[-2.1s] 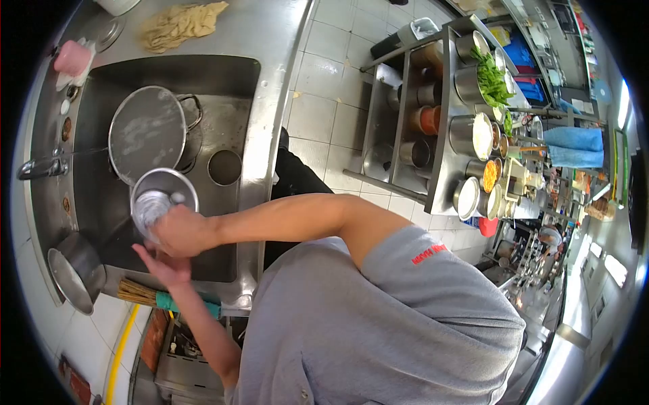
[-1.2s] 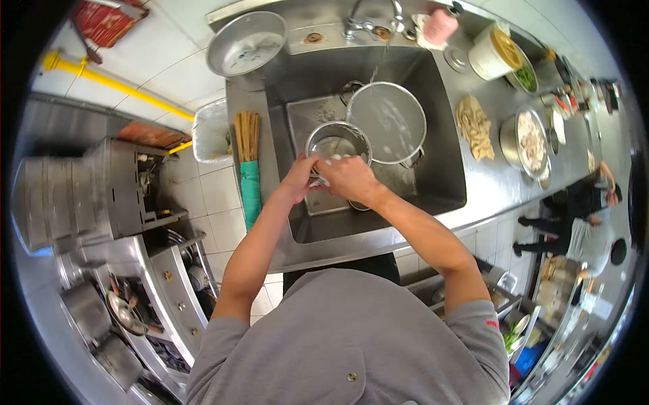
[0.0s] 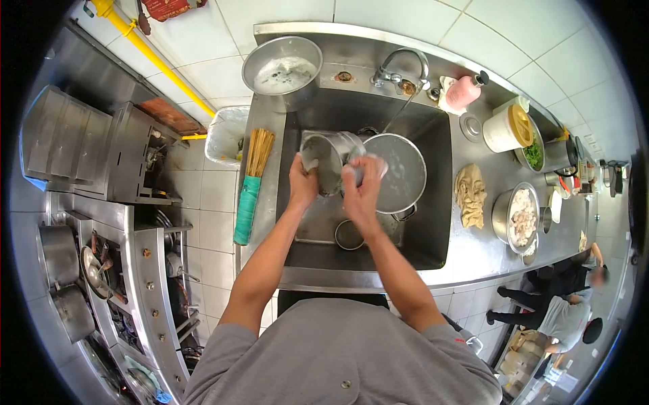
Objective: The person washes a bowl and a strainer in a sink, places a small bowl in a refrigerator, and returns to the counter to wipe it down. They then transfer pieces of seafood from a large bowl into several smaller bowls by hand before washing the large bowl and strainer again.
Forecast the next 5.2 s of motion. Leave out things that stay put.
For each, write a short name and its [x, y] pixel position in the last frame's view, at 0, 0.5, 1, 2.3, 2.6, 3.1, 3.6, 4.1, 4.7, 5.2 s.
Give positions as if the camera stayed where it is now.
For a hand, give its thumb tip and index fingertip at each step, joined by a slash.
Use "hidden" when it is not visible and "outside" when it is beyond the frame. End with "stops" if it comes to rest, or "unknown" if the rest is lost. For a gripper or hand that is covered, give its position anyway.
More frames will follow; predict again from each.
small stainless steel pot: [330, 162] [332, 199] [332, 182] [395, 109] [402, 110] [404, 121] [420, 126] [403, 100] [410, 105] [398, 112]
pale blue scouring pad: [355, 173] [368, 169] [288, 64] stops
left hand: [315, 161]/[312, 152] [310, 193]/[311, 172] [311, 192]/[313, 165] [384, 90]/[384, 96] [376, 93]/[382, 95] [408, 85]/[402, 90] [403, 100]/[406, 104] [405, 117]/[394, 79] [420, 113]/[407, 75] [385, 94]/[384, 105]
right hand: [350, 167]/[355, 162] [352, 164]/[353, 166] [364, 58]/[358, 66] [423, 101]/[414, 119] [431, 102]/[416, 100] [429, 103]/[417, 106] [451, 125]/[437, 126] [424, 92]/[417, 103] [430, 88]/[422, 98] [416, 105]/[422, 121]

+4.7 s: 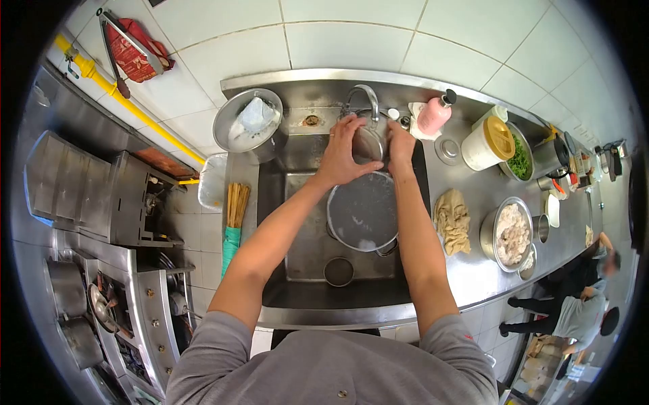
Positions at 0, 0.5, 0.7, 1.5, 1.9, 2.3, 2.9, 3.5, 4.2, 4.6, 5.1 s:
small stainless steel pot: [368, 144] [360, 152] [360, 147] [356, 172] [349, 164] [346, 152] [345, 162] [363, 161] [345, 157] [377, 148] [375, 162]
left hand: [375, 152]/[357, 116] [344, 136]/[349, 145] [350, 150]/[330, 149] [345, 170]/[332, 149] [341, 157]/[324, 145] [336, 161]/[322, 144] [330, 161]/[328, 147] [313, 170]/[320, 174] [325, 177]/[337, 178] [345, 136]/[354, 139] [390, 131]/[385, 125]
right hand: [390, 122]/[384, 133] [374, 143]/[383, 159] [348, 171]/[354, 170] [359, 203]/[354, 196] [359, 189]/[352, 182] [362, 187]/[354, 182] [364, 191]/[357, 184] [365, 193]/[363, 190] [361, 125]/[356, 135] [396, 146]/[382, 136] [396, 129]/[390, 136]

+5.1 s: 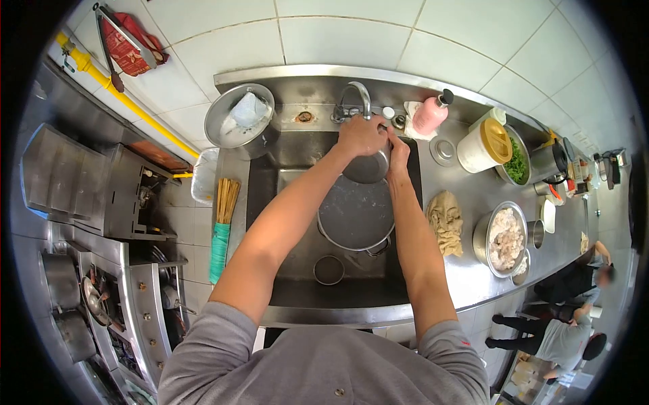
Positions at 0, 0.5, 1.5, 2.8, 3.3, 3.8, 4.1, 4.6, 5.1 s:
small stainless steel pot: [367, 161] [338, 143] [356, 167] [357, 160] [345, 162] [352, 152] [351, 158] [338, 148] [358, 142]
left hand: [383, 130]/[378, 123] [343, 152]/[312, 129] [337, 167]/[331, 167] [336, 152]/[341, 133] [328, 150]/[335, 137] [299, 155]/[311, 161] [304, 180]/[313, 181] [317, 175]/[332, 177] [326, 118]/[336, 129]
right hand: [389, 128]/[383, 135] [359, 121]/[350, 122] [360, 147]/[361, 134] [353, 193]/[346, 178] [353, 193]/[349, 185] [347, 186]/[346, 180] [342, 190]/[345, 186] [359, 134]/[353, 142] [378, 136]/[362, 131]

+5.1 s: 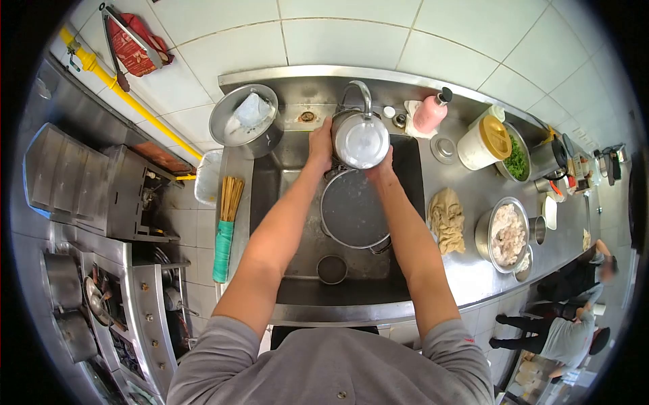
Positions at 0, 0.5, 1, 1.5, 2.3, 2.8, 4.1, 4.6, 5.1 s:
small stainless steel pot: [360, 140] [364, 154] [356, 140] [350, 136] [361, 158] [360, 150] [354, 149] [369, 162] [353, 147]
left hand: [328, 117]/[339, 127] [368, 123]/[363, 112] [351, 130]/[342, 128] [336, 134]/[330, 128] [348, 129]/[347, 118] [385, 118]/[382, 121] [333, 147]/[337, 136] [363, 149]/[365, 139] [339, 137]/[337, 129]
right hand: [379, 134]/[364, 129] [373, 115]/[374, 130] [373, 120]/[376, 134] [332, 165]/[332, 153] [367, 188]/[365, 185] [349, 180]/[347, 170] [360, 176]/[368, 164] [367, 167]/[370, 165] [368, 150]/[369, 144]

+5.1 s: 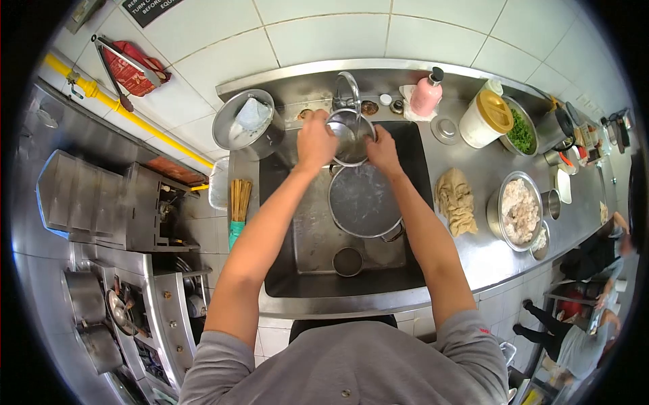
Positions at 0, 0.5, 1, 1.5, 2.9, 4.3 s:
small stainless steel pot: [349, 137] [362, 144] [328, 138] [296, 158] [352, 206] [482, 255]
handful of pale seafood pieces: hidden hidden hidden hidden [526, 221] [509, 199]
left hand: [332, 129]/[330, 121] [336, 134]/[336, 145] [322, 149]/[320, 142] [293, 184]/[295, 180] [352, 234]/[357, 231] [474, 265]/[464, 271]
right hand: [366, 138]/[367, 132] [383, 145]/[378, 143] [354, 138]/[358, 133] [349, 135]/[351, 130] [473, 281]/[471, 282] [513, 211]/[518, 186]

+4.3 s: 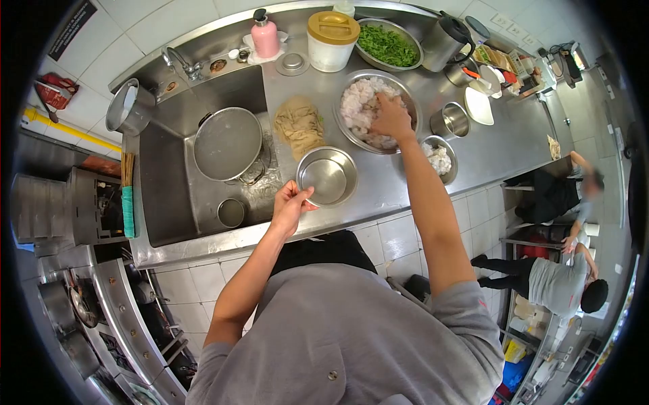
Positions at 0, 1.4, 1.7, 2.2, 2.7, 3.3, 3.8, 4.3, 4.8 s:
small stainless steel pot: [327, 176] [337, 169] [331, 162] [329, 165] stops
handful of pale seafood pieces: [371, 113] [365, 108] [363, 113] [359, 110] [367, 107] [363, 114] [367, 111] [355, 139] [319, 177]
left hand: [311, 187]/[298, 196] [321, 180]/[310, 189] [316, 175]/[308, 181] [314, 176]/[306, 183] [314, 178]/[304, 184] [330, 160]/[327, 155] [312, 183]/[299, 173] [304, 179]/[293, 168] [304, 179]/[295, 170]
right hand: [375, 124]/[378, 96] [360, 109]/[360, 79] [353, 114]/[362, 89] [352, 119]/[351, 83] [367, 93]/[372, 81] [367, 117]/[363, 90] [364, 100]/[361, 90] [349, 148]/[337, 135] [336, 128]/[328, 107]

